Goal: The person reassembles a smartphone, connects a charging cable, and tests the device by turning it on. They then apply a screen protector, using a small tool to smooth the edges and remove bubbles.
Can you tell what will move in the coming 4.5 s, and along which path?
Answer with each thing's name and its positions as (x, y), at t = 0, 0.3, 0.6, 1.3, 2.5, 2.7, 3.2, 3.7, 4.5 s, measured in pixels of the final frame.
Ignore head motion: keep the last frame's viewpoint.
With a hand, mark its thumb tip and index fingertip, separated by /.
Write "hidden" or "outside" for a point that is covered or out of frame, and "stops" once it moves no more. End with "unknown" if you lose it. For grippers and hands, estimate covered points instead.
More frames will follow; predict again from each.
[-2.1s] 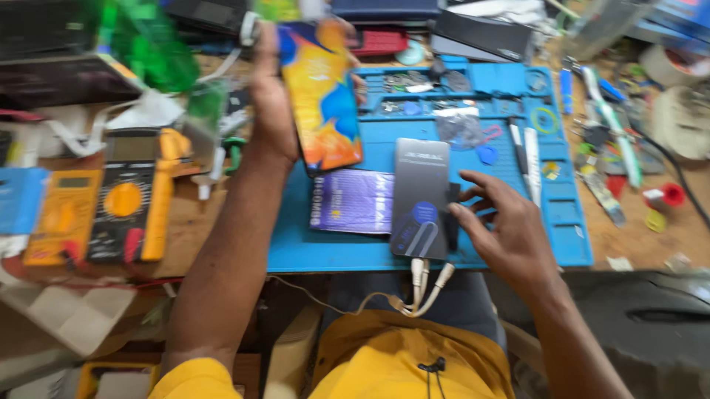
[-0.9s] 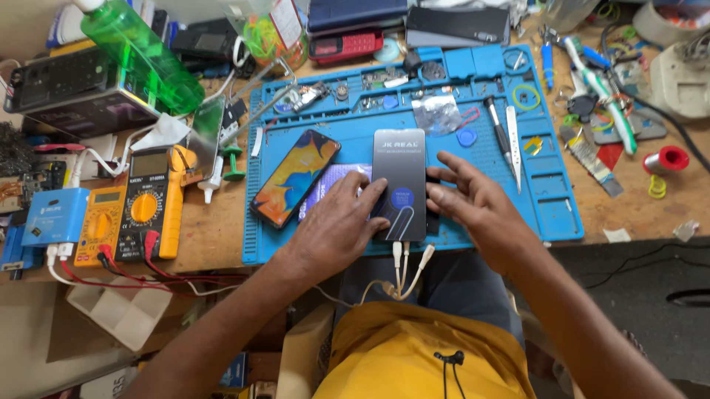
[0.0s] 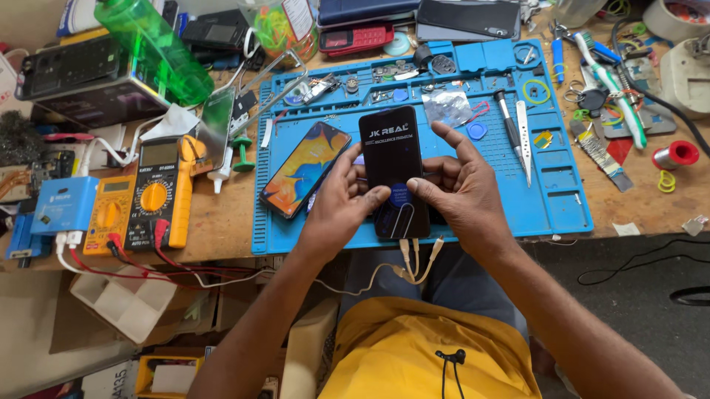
black phone with JK REAL screen film: (394, 173) (388, 175) (380, 195) (385, 200) (410, 180) (401, 166) (201, 189) (239, 192) (331, 173)
purple bubble-wrap sleeve: (357, 168) (357, 168) (357, 168) (357, 168) (357, 168) (357, 168) (375, 175) (375, 166) (382, 146)
white multi-head charging cable: (412, 277) (408, 276) (405, 296) (403, 294) (415, 289) (392, 286) (299, 308) (313, 312) (368, 290)
left hand: (387, 190)/(366, 141) (380, 179)/(385, 154) (377, 193)/(379, 166) (388, 200)/(363, 151) (393, 214)/(399, 188) (377, 207)/(376, 179) (197, 228)/(204, 206) (228, 218)/(234, 197) (313, 196)/(319, 180)
right hand: (413, 185)/(434, 127) (433, 180)/(433, 159) (411, 206)/(404, 197) (417, 206)/(410, 204) (449, 199)/(435, 185) (427, 196)/(422, 174) (418, 208)/(418, 161) (433, 180)/(414, 150) (406, 179)/(399, 146)

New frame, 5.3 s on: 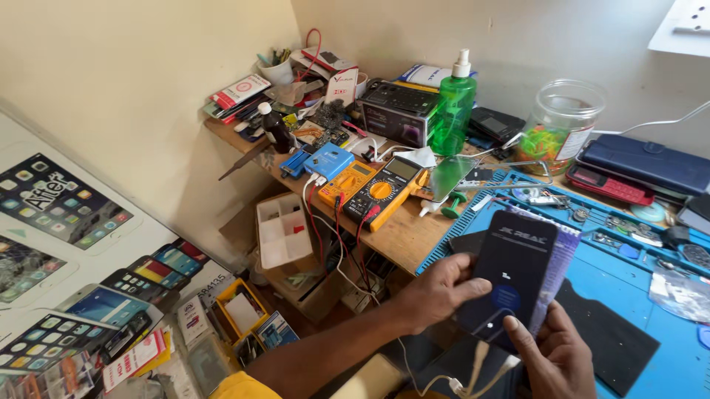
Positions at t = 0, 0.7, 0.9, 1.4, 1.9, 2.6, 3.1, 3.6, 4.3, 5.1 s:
smartphone with colorful wallpaper and loose screen: (470, 244) (470, 244) (470, 244) (470, 244) (505, 248) (577, 311) (574, 310) (572, 312) (579, 314) (582, 312)
black phone with JK REAL screen film: (507, 279) (367, 161) (381, 168) (377, 173) stops
purple bubble-wrap sleeve: (555, 264) (391, 165) (405, 172) (396, 181) stops
black foam pad: (599, 336) (599, 336) (599, 336) (562, 296) (572, 313) (652, 350) stops
white multi-head charging cable: (466, 388) (320, 235) (335, 226) (336, 218) stops
left hand: (487, 285)/(496, 272) (366, 156)/(373, 157) (377, 167)/(383, 167) (451, 237)/(453, 202) (496, 271)/(500, 214) (547, 332)/(583, 285) (543, 331)/(581, 283) (546, 336)/(584, 288) (548, 342)/(588, 288) (550, 338)/(597, 284)
right hand: (512, 319)/(524, 290) (620, 339)/(664, 319) (614, 339)/(659, 316) (574, 347)/(610, 305) (596, 368)/(598, 323) outside/(699, 381) (621, 367)/(635, 334) (608, 376)/(631, 337) (620, 367)/(641, 337) outside

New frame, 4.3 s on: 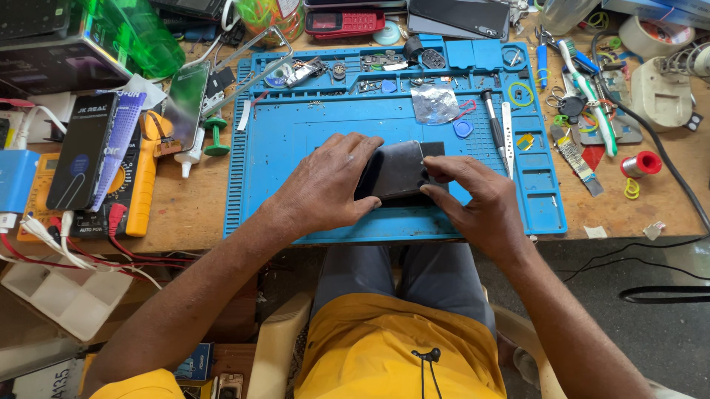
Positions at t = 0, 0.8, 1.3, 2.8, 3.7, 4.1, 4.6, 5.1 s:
white and green toothbrush: (589, 96) (589, 96) (589, 96) hidden (489, 222) (483, 229) (485, 218) (473, 177)
right hand: (424, 190)/(425, 158) (519, 147)/(528, 126) (599, 117)/(598, 106) (571, 83)/(576, 82) (460, 218)/(436, 188) (461, 222)/(437, 186) (459, 218)/(435, 183) (457, 171)/(429, 143)

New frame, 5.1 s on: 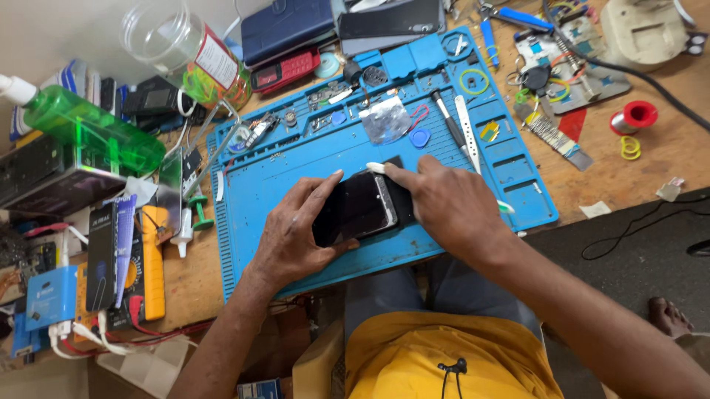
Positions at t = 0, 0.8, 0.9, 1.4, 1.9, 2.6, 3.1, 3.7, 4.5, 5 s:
white and green toothbrush: (438, 186) (465, 159) (448, 165) (459, 162) (462, 166) (462, 171) (451, 166) (435, 161) (444, 199) (458, 214)
left hand: (353, 246)/(340, 169) (354, 246)/(338, 168) (353, 246)/(339, 168) (354, 248)/(339, 169) (352, 247)/(339, 169) (355, 248)/(339, 167) (354, 249)/(338, 168) (352, 248)/(340, 167) (322, 241)/(365, 183) (327, 247)/(353, 197)
right hand: (426, 181)/(391, 161) (429, 166)/(383, 165) (422, 166)/(373, 167) (434, 170)/(394, 171) (435, 175)/(392, 171) (437, 179)/(403, 167) (413, 178)/(382, 173) (401, 181)/(374, 183) (431, 203)/(404, 180) (437, 222)/(403, 191)

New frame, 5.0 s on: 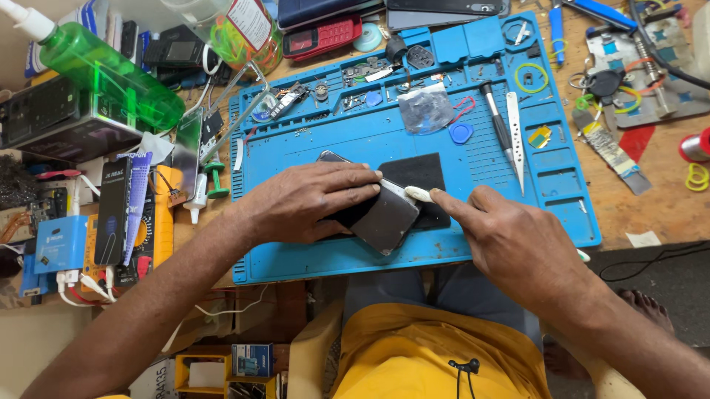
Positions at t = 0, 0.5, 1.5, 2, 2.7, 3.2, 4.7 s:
white and green toothbrush: (488, 222) (478, 205) (466, 172) (436, 178) (426, 172) (433, 204) (453, 182)
left hand: (344, 234)/(379, 188) (329, 228)/(315, 140) (323, 228)/(316, 142) (324, 229)/(319, 145) (325, 228)/(320, 143) (328, 230)/(329, 148) (318, 227)/(328, 153)
right hand: (464, 227)/(433, 189) (450, 207)/(416, 173) (444, 183)/(412, 157) (419, 182)/(379, 161) (414, 175)/(371, 159) (409, 250)/(423, 177) (402, 198)/(379, 171)

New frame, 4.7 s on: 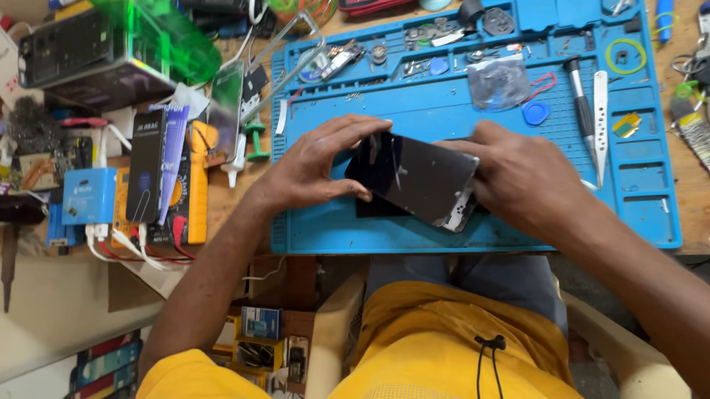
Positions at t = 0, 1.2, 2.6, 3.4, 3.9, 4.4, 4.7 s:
smartphone with colorful wallpaper and loose screen: (414, 180) (422, 175) (423, 164) (419, 179) (418, 181) stops
white and green toothbrush: (521, 166) (452, 285) (481, 244) (518, 245) (578, 243) (640, 172) (675, 82)
left hand: (368, 203)/(388, 124) (378, 196)/(402, 125) (397, 202)/(386, 133) (395, 220)/(384, 151) stops
right hand: (460, 178)/(437, 148) (462, 307)/(429, 271) (482, 255)/(471, 215) (513, 248)/(505, 229) (571, 252)/(563, 232) (633, 175)/(635, 150) (634, 141)/(650, 126)

